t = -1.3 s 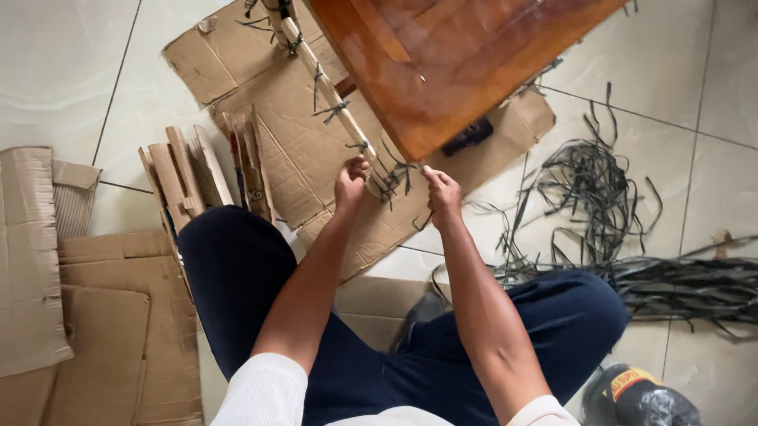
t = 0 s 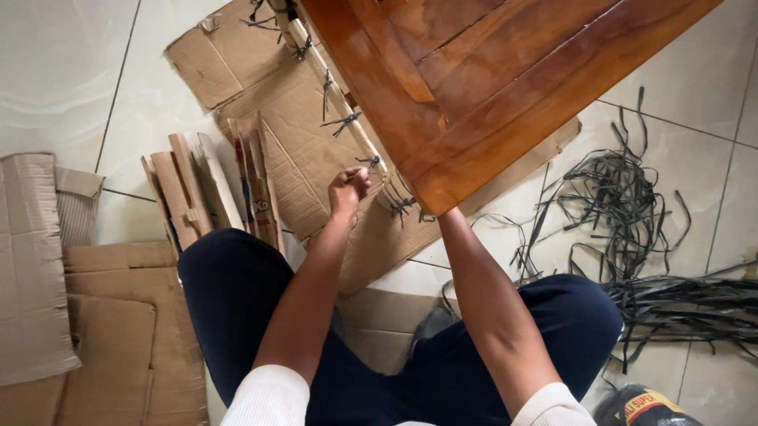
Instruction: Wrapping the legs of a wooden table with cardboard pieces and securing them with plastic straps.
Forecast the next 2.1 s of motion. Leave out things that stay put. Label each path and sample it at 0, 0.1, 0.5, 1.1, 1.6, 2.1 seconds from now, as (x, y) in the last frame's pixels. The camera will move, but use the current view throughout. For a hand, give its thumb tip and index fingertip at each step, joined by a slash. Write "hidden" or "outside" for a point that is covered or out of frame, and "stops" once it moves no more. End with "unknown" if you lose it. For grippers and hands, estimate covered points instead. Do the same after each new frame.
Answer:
black plastic strap: (384, 181) (379, 181) (412, 202) (400, 225) (390, 231) (398, 225)
left hand: (364, 171)/(364, 170) (359, 179)/(359, 178) (362, 208)/(363, 208) (373, 225)/(366, 226) (386, 232)/(378, 232) (387, 234)/(378, 237)
right hand: (413, 174)/(427, 159) (411, 176)/(426, 160) (419, 208)/(415, 212) (402, 242)/(403, 244) (384, 257)/(385, 261) (396, 243)/(400, 246)

